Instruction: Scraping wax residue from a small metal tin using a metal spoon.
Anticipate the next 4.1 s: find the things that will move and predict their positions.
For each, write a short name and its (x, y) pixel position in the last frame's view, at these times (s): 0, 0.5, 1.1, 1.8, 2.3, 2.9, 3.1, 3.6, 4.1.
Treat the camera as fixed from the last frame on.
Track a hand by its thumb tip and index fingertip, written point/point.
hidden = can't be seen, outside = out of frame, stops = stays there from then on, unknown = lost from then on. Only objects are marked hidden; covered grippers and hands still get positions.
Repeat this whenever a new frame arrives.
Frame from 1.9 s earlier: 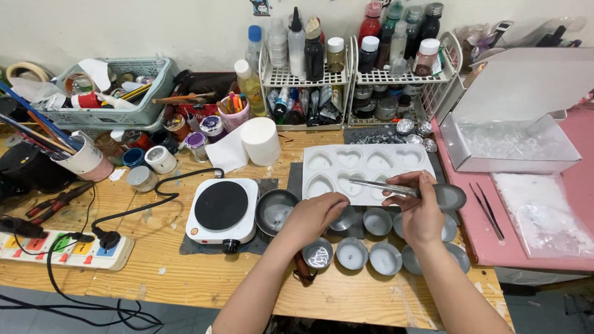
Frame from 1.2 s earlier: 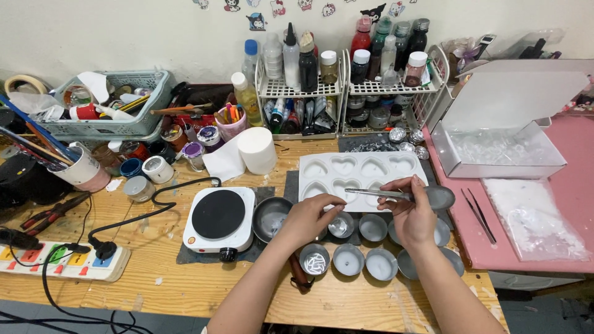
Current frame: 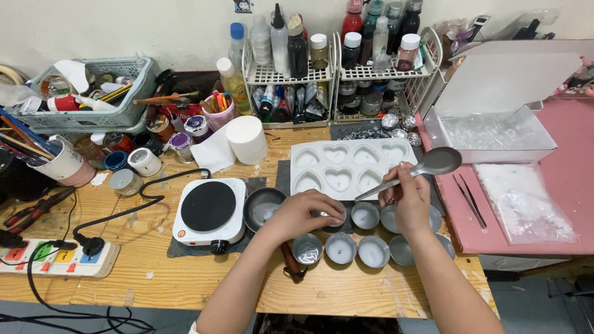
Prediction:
metal spoon: (411, 173) (424, 173) (422, 174) (407, 184) (372, 220) (363, 232) (361, 234) (366, 221) (359, 231)
small round metal tin with wax residue: (341, 249) (342, 250) (333, 214) (317, 202) (314, 200) (316, 205) (317, 208) (317, 212) (315, 212)
left hand: (336, 224)/(341, 219) (335, 276)/(348, 238) (352, 231)/(334, 197) (340, 216)/(326, 186) (334, 213)/(324, 187) (335, 223)/(326, 197) (330, 228)/(326, 200) (333, 236)/(327, 205) (327, 234)/(326, 205)
right hand: (405, 166)/(391, 180) (422, 162)/(408, 174) (420, 163)/(407, 174) (400, 175)/(388, 182) (350, 212)/(344, 203) (345, 226)/(336, 213) (342, 232)/(332, 215) (347, 220)/(342, 212) (340, 229)/(332, 216)

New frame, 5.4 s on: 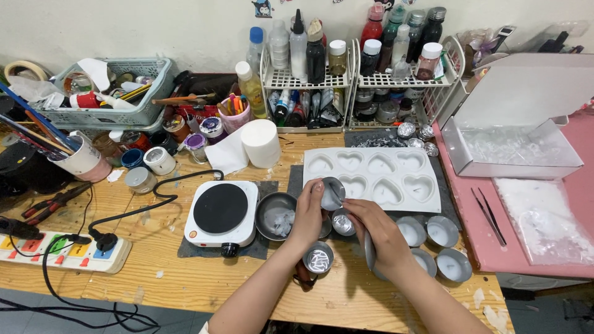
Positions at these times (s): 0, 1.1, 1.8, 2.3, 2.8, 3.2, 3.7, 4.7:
metal spoon: (359, 226) (372, 212) (371, 215) (363, 226) (354, 235) (360, 232) (363, 236) (370, 222)
small round metal tin with wax residue: (330, 194) (321, 206) (321, 207) (321, 201) (321, 199) (320, 199) (321, 208) (318, 210)
left hand: (320, 185)/(328, 184) (318, 196)/(321, 195) (314, 198)/(320, 198) (317, 192)/(320, 192) (320, 191)/(320, 195) (311, 188)/(318, 193) (320, 203)/(322, 196) (311, 203)/(321, 198)
right hand: (349, 221)/(345, 203) (361, 208)/(353, 206) (360, 212)/(354, 210) (354, 222)/(347, 213) (342, 230)/(336, 218) (350, 227)/(343, 215) (348, 231)/(341, 219) (362, 217)/(355, 213)

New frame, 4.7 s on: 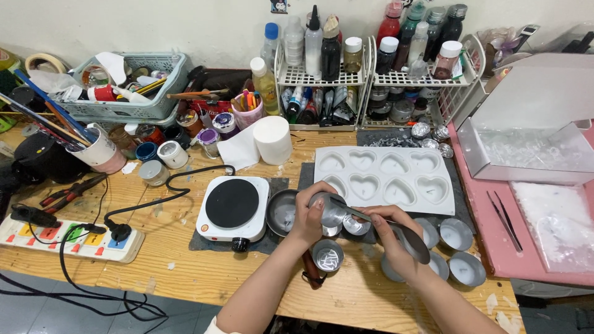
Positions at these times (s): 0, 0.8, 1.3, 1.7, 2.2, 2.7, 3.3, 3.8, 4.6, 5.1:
metal spoon: (382, 223) (376, 233) (386, 219) (386, 217) (390, 216) (377, 234) (376, 235) (373, 231) (388, 215) (389, 232)
small round metal tin with wax residue: (329, 210) (333, 206) (331, 216) (332, 213) (326, 207) (337, 201) (335, 193) (339, 197) (334, 206) (333, 205)
left hand: (323, 202)/(332, 197) (332, 200)/(335, 195) (330, 210)/(336, 205) (329, 207)/(336, 202) (315, 198)/(330, 198) (329, 196)/(336, 187) (320, 185)/(337, 176) (331, 187)/(343, 183) (328, 194)/(339, 191) (321, 192)/(337, 191)
right hand: (374, 218)/(367, 213) (367, 229)/(360, 217) (371, 216)/(364, 212) (375, 213)/(367, 210) (386, 208)/(375, 206) (368, 227)/(361, 215) (366, 225)/(358, 212) (364, 220)/(358, 209) (377, 210)/(370, 207) (374, 227)/(367, 217)

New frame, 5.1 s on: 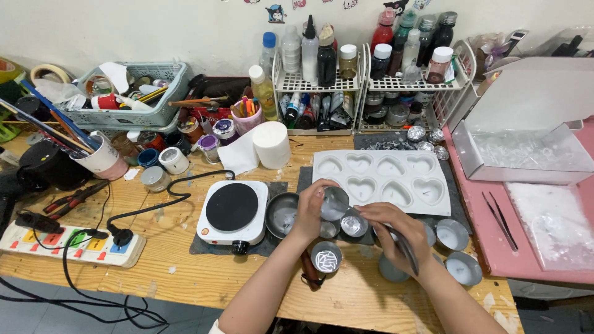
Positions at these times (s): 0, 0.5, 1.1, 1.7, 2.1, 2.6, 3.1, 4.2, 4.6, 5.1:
metal spoon: (386, 227) (373, 229) (367, 234) (379, 219) (376, 223) (374, 231) (374, 231) (382, 216) (384, 220) (376, 232)
left hand: (320, 190)/(336, 190) (325, 190)/(337, 190) (326, 191)/(333, 191) (322, 196)/(335, 198) (316, 192)/(335, 200) (326, 190)/(335, 196) (322, 192)/(333, 194) (326, 200)/(337, 200) (320, 195)/(335, 197) (334, 199)/(338, 195)
right hand: (371, 223)/(364, 213) (361, 224)/(354, 212) (357, 227)/(350, 214) (371, 213)/(363, 208) (367, 220)/(359, 215) (364, 226)/(358, 213) (361, 223)/(356, 214) (373, 211)/(363, 211) (375, 217)/(369, 212) (366, 231)/(356, 215)

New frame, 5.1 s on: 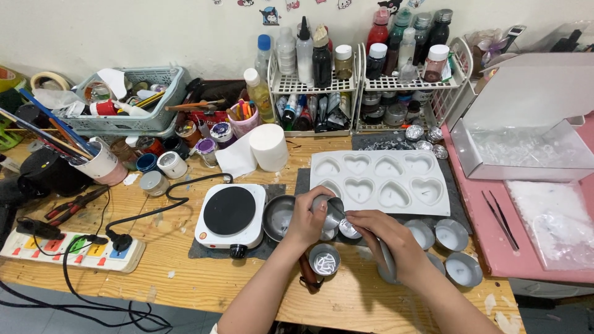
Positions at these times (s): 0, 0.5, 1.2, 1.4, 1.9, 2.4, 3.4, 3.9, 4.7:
metal spoon: (368, 234) (371, 235) (377, 215) (377, 215) (378, 214) (378, 225) stops
left hand: (328, 202)/(331, 198) (306, 182)/(334, 188) (313, 187)/(333, 195) (313, 185)/(332, 194) (313, 186)/(331, 193) (309, 182)/(331, 190) (318, 188)/(337, 203) (322, 192)/(337, 207) (326, 201)/(336, 210)
right hand: (359, 233)/(349, 217) (359, 227)/(354, 214) (366, 212)/(357, 208) (366, 210)/(357, 207) (366, 210)/(357, 207) (367, 220)/(361, 211) (367, 217)/(357, 214) (364, 219)/(354, 217) (363, 224)/(358, 220)

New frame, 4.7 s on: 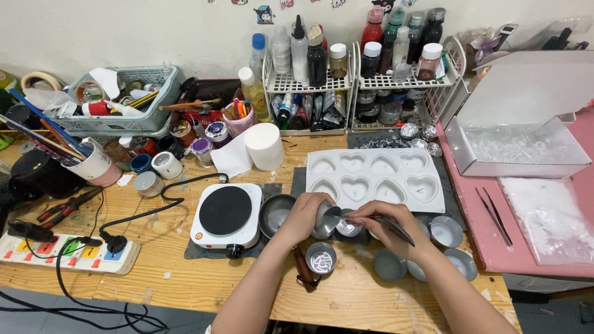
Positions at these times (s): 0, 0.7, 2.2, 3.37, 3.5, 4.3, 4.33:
small round metal tin with wax residue: (327, 219) (326, 215) (325, 193) (324, 202) (325, 203) stops
left hand: (322, 199)/(332, 208) (320, 193)/(334, 207) (306, 187)/(323, 181) (308, 196)/(323, 187) (308, 195)/(326, 190) (308, 194)/(328, 195) (308, 194)/(328, 195)
right hand: (359, 221)/(354, 218) (362, 208)/(357, 213) (360, 219)/(356, 209) (361, 214)/(365, 213) (361, 213)/(365, 212) (364, 219)/(359, 211) (363, 218)/(359, 212)

